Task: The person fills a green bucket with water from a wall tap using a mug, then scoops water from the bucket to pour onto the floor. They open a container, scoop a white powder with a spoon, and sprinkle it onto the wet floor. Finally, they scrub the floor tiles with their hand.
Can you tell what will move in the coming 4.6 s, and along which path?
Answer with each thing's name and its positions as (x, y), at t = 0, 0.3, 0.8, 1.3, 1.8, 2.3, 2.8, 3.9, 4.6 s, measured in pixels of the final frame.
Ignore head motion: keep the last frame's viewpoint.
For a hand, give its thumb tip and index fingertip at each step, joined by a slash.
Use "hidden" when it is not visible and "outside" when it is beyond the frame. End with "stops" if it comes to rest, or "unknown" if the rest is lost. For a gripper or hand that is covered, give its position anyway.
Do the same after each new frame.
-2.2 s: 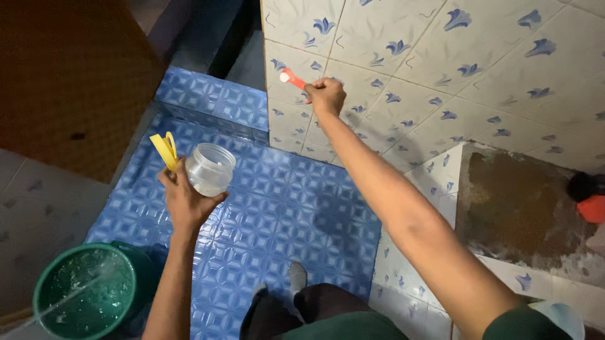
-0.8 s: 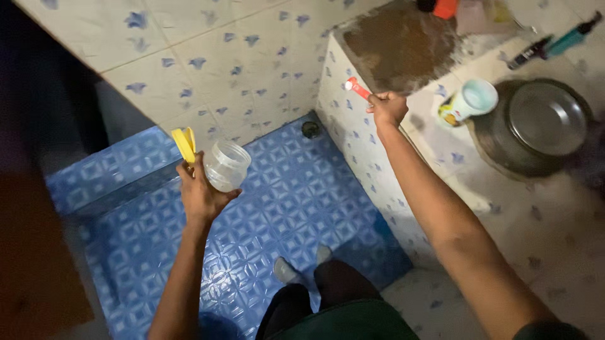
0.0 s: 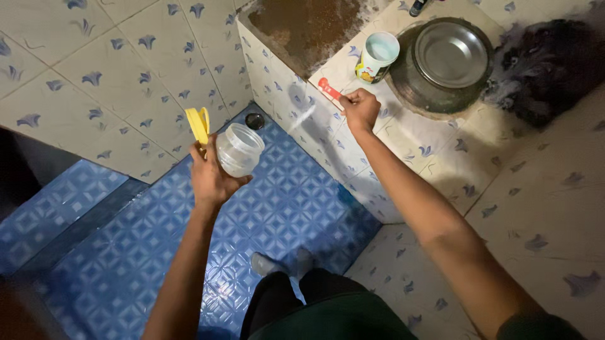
clear plastic jar: (238, 151) (236, 152) (209, 165) (198, 167) (220, 173) (222, 175) (215, 177) (204, 171) (222, 143)
yellow jar lid: (199, 126) (195, 127) (163, 142) (148, 145) (185, 137) (191, 138) (178, 143) (160, 147) (186, 109)
red plastic spoon: (331, 91) (320, 76) (297, 58) (256, 87) (238, 167) (231, 181) (239, 160) (269, 126) (334, 106)
left hand: (250, 180)/(212, 134) (248, 182)/(209, 135) (225, 192)/(179, 149) (217, 194)/(165, 153) (226, 206)/(197, 150) (227, 208)/(203, 153) (222, 208)/(191, 156) (222, 200)/(175, 154) (229, 174)/(197, 121)
right hand: (342, 98)/(345, 100) (332, 82)/(335, 86) (308, 67)/(314, 69) (281, 96)/(285, 98) (248, 162)/(252, 155) (242, 178)/(242, 172) (265, 153)/(264, 154) (295, 130)/(296, 131) (353, 125)/(354, 125)

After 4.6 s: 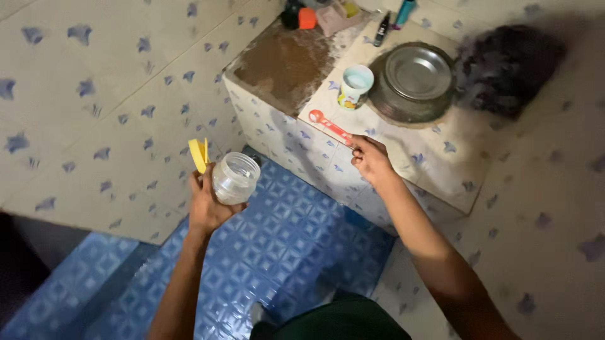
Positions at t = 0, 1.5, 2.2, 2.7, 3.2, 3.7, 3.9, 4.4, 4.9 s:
clear plastic jar: (235, 178) (523, 257) (538, 268) (538, 272) (539, 278) (545, 286) (542, 291) (533, 300) (517, 328)
yellow jar lid: (199, 154) (552, 220) (575, 236) (576, 242) (582, 250) (590, 261) (588, 266) (583, 281) (582, 327)
red plastic spoon: (330, 126) outside outside outside outside outside outside outside outside
left hand: (246, 206)/(209, 163) (489, 268)/(543, 233) (502, 271)/(564, 248) (502, 273)/(563, 251) (503, 277)/(568, 259) (506, 284)/(577, 272) (501, 286)/(573, 275) (491, 293)/(569, 288) (475, 307)/(561, 327)
right hand: (351, 139)/(352, 139) outside outside outside outside outside outside outside outside

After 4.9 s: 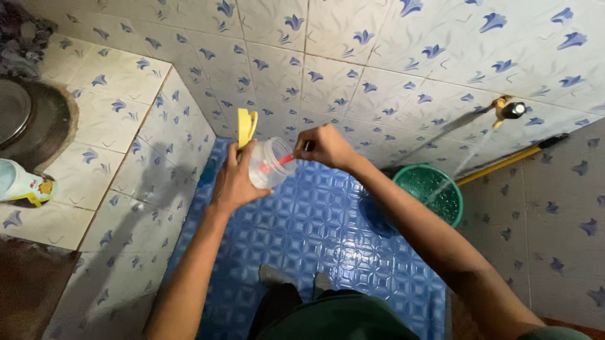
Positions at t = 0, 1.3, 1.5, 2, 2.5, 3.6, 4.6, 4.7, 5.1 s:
clear plastic jar: (270, 163) (290, 170) (290, 171) (261, 165) (240, 163) (256, 166) (322, 179) (315, 173) (279, 156)
yellow jar lid: (246, 127) (271, 130) (274, 131) (232, 136) (204, 141) (222, 138) (314, 127) (328, 115) (296, 137)
red plastic spoon: (281, 161) (290, 177) (290, 181) (306, 143) (299, 53) (276, 144) (317, 178) (311, 173) (273, 166)
left hand: (270, 192)/(254, 139) (285, 198)/(276, 144) (286, 199)/(279, 144) (267, 192)/(242, 145) (249, 188)/(216, 147) (264, 193)/(234, 147) (311, 212)/(312, 150) (308, 207)/(303, 145) (284, 188)/(263, 128)
right hand: (300, 157)/(300, 151) (307, 174)/(307, 167) (306, 176)/(305, 170) (327, 139)/(330, 142) (309, 66)/(311, 68) (288, 134)/(292, 133) (316, 126)/(318, 107) (328, 118)/(332, 94) (305, 159)/(282, 120)

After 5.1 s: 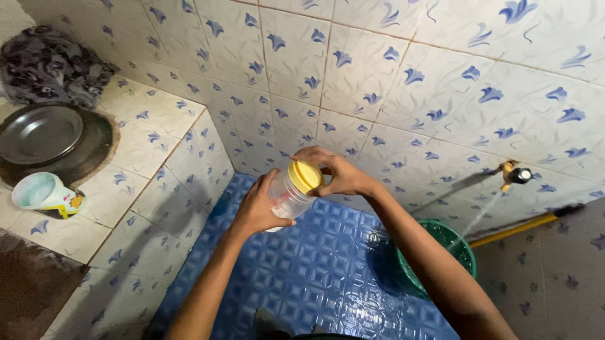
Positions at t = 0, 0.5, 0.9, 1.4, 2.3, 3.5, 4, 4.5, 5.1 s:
clear plastic jar: (289, 194) (266, 198) (233, 191) (194, 195) (130, 196) (52, 199) outside outside outside
yellow jar lid: (305, 177) (274, 183) (241, 176) (195, 178) (114, 179) (39, 183) outside outside outside
red plastic spoon: (283, 202) (260, 210) (231, 200) (200, 200) (150, 201) hidden hidden hidden hidden
left hand: (293, 224)/(275, 167) (272, 224)/(253, 169) (246, 218)/(218, 167) (216, 220)/(183, 173) (172, 218)/(125, 181) (127, 207)/(76, 180) (28, 230)/outside outside outside
right hand: (314, 197)/(293, 161) (294, 203)/(255, 174) (257, 194)/(228, 164) (219, 194)/(190, 170) (159, 196)/(127, 167) (101, 197)/(77, 169) (8, 217)/outside outside (22, 184)/(13, 157)

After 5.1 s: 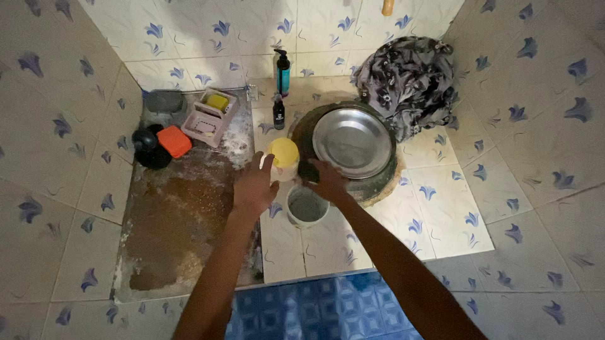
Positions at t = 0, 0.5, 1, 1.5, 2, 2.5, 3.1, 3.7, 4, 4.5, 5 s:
white mug with yellow print: (307, 206) (319, 233) outside outside outside outside outside outside outside outside outside
left hand: (275, 184)/(269, 156) (285, 229)/(276, 200) outside/(352, 336) outside outside outside unknown
right hand: (303, 186)/(313, 162) (336, 236)/(337, 223) outside/(446, 336) outside outside outside unknown

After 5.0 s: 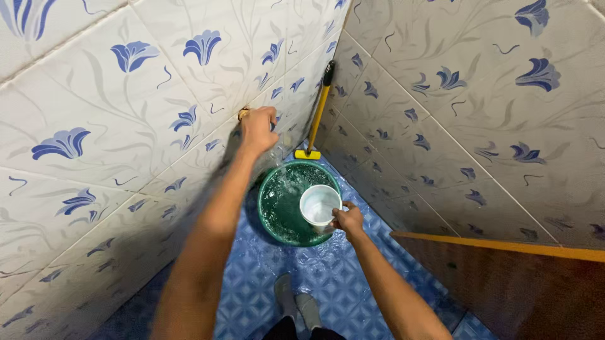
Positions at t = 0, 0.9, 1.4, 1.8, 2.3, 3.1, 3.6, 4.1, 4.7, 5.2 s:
white mug with yellow print: (320, 207) (318, 205) (315, 208) (311, 212) (306, 222) (303, 207) (299, 215) (292, 225) (304, 244) (281, 273)
left hand: (270, 131)/(271, 121) (282, 126)/(268, 110) (271, 137)/(272, 127) (274, 142)/(264, 115) (246, 225)/(245, 213) (238, 261)/(235, 248) (230, 269)/(226, 256) (229, 275)/(224, 262) (199, 332)/(190, 320) outside
right hand: (334, 210)/(338, 203) (329, 210)/(337, 205) (326, 213)/(334, 206) (320, 218)/(330, 204) (314, 224)/(314, 209) (297, 228)/(290, 216) (289, 230)/(287, 214) (303, 225)/(305, 211) (313, 242)/(318, 229) (292, 269)/(285, 247)

